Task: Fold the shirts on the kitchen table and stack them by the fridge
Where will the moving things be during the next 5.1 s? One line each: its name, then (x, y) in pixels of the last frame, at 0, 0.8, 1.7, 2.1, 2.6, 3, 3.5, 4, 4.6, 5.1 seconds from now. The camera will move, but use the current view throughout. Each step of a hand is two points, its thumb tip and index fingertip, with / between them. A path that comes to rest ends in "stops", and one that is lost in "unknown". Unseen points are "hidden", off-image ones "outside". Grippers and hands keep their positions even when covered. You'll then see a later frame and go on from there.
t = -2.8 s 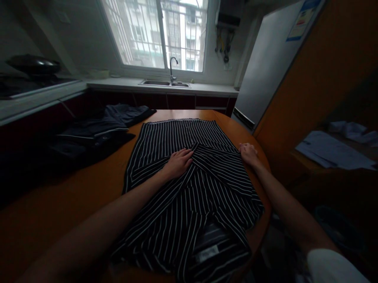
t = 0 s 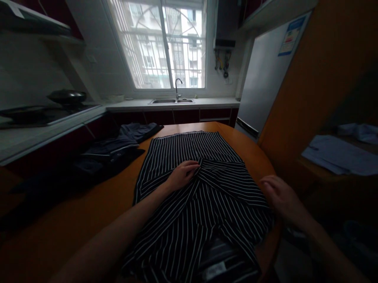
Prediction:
black shirt with white stripes: (198, 187) (199, 185) (202, 197) (202, 197) (201, 194) (203, 196) (203, 197) (201, 182) stops
left hand: (194, 170)/(201, 167) (195, 169)/(199, 162) (168, 221)/(180, 209) outside/(195, 260) outside/(193, 258) outside/(198, 258) outside/(201, 269) (178, 229)/(182, 212) (155, 270)/(157, 257) (150, 263)/(157, 258)
right hand: (264, 184)/(258, 184) (245, 165)/(243, 159) (249, 181)/(242, 174) (262, 246)/(248, 236) (262, 242)/(253, 241) (261, 277)/(242, 250) (253, 256)/(240, 251) (235, 207)/(229, 204) (262, 219)/(259, 213) (264, 211)/(259, 213)

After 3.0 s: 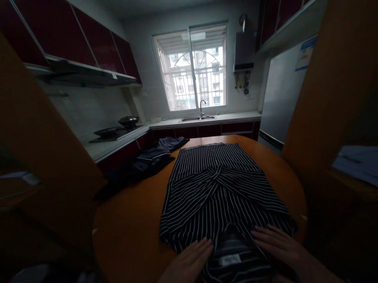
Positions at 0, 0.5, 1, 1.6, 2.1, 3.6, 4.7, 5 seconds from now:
black shirt with white stripes: (220, 193) (220, 194) (219, 182) stops
left hand: (205, 281)/(214, 248) (199, 271)/(217, 256) (199, 216)/(202, 205) (181, 241)/(183, 234) (178, 235)/(183, 234) (214, 247)/(219, 216) (183, 256)/(187, 240) (175, 246)/(176, 242)
right hand: (275, 277)/(254, 244) (267, 256)/(254, 249) (250, 208)/(245, 207) (279, 224)/(277, 219) (283, 218)/(278, 221) (241, 227)/(232, 205) (280, 232)/(271, 218) (290, 229)/(288, 227)

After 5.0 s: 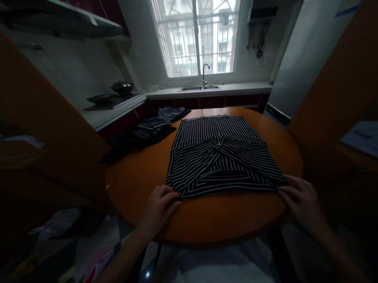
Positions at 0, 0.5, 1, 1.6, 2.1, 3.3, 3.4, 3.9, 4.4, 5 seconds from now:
left hand: (178, 199)/(179, 197) (177, 195)/(177, 198) (217, 213)/(221, 187) (211, 214)/(215, 190) (224, 189)/(221, 170) (221, 197)/(219, 178) (221, 196)/(218, 178) (240, 177)/(242, 176) (244, 178)/(245, 178) (242, 179)/(244, 181)
right hand: (280, 190)/(279, 190) (283, 184)/(280, 186) (226, 202)/(219, 182) (249, 203)/(246, 183) (228, 186)/(221, 170) (246, 176)/(242, 166) (246, 175)/(242, 170) (248, 181)/(243, 182) (250, 186)/(246, 182) (249, 185)/(246, 178)

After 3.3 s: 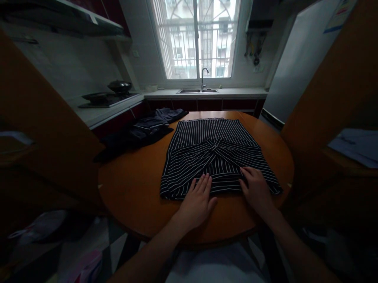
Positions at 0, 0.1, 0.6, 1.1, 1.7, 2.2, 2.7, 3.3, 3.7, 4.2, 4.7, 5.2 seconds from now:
left hand: (216, 199)/(214, 180) (215, 198)/(214, 180) (234, 179)/(237, 179) (239, 180)/(239, 181) (237, 182)/(239, 184) (242, 197)/(243, 178) (226, 198)/(225, 177) (188, 197)/(189, 190) (184, 191)/(184, 196) (216, 203)/(219, 183) (187, 204)/(189, 194) (173, 195)/(173, 196)
right hand: (240, 178)/(237, 169) (241, 178)/(237, 172) (242, 183)/(238, 184) (244, 189)/(241, 184) (243, 188)/(240, 181) (243, 187)/(242, 175) (235, 192)/(235, 178) (235, 192)/(236, 177) (236, 192)/(237, 178) (237, 194)/(237, 178) stops

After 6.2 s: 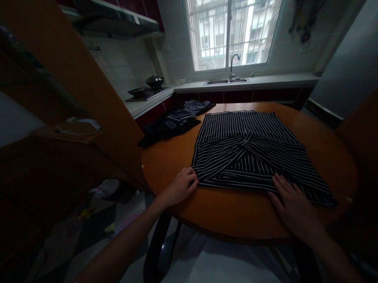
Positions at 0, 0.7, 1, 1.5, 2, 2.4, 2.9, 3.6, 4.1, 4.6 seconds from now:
left hand: (198, 181)/(197, 186) (220, 200)/(230, 182) (220, 200)/(231, 182) (190, 186)/(210, 186) (191, 186)/(207, 191) (198, 188)/(206, 189) (198, 183)/(208, 184) (198, 182)/(210, 181) (192, 182)/(201, 184) (198, 157)/(194, 160)
right hand: (271, 193)/(271, 177) (269, 192)/(270, 175) (283, 200)/(280, 179) (329, 209)/(307, 198) (336, 208)/(316, 197) (330, 203)/(316, 199) (327, 204)/(302, 194) (331, 203)/(312, 191) (336, 213)/(317, 203) (325, 171)/(322, 175)

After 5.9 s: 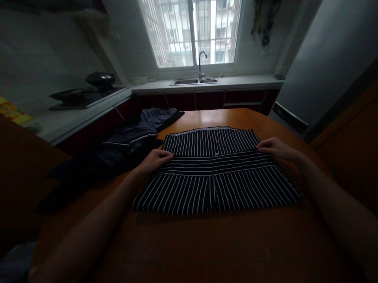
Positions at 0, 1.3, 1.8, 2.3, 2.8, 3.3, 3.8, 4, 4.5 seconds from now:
black shirt with white stripes: (214, 167) (213, 165) (214, 166) (212, 164) (214, 170) (206, 183) (203, 188) (204, 185) (205, 185)
left hand: (174, 158)/(174, 158) (175, 156)/(173, 158) (212, 180)/(212, 163) (175, 172)/(173, 161) (145, 212)/(156, 200) (117, 235)/(133, 223) (185, 200)/(194, 182) (189, 190)/(195, 174) (158, 175)/(159, 172)
right hand: (256, 150)/(255, 152) (252, 149)/(250, 152) (217, 168)/(212, 156) (253, 159)/(254, 151) (292, 199)/(284, 186) (300, 219)/(290, 217) (216, 195)/(208, 179) (214, 188)/(211, 170) (253, 168)/(253, 165)

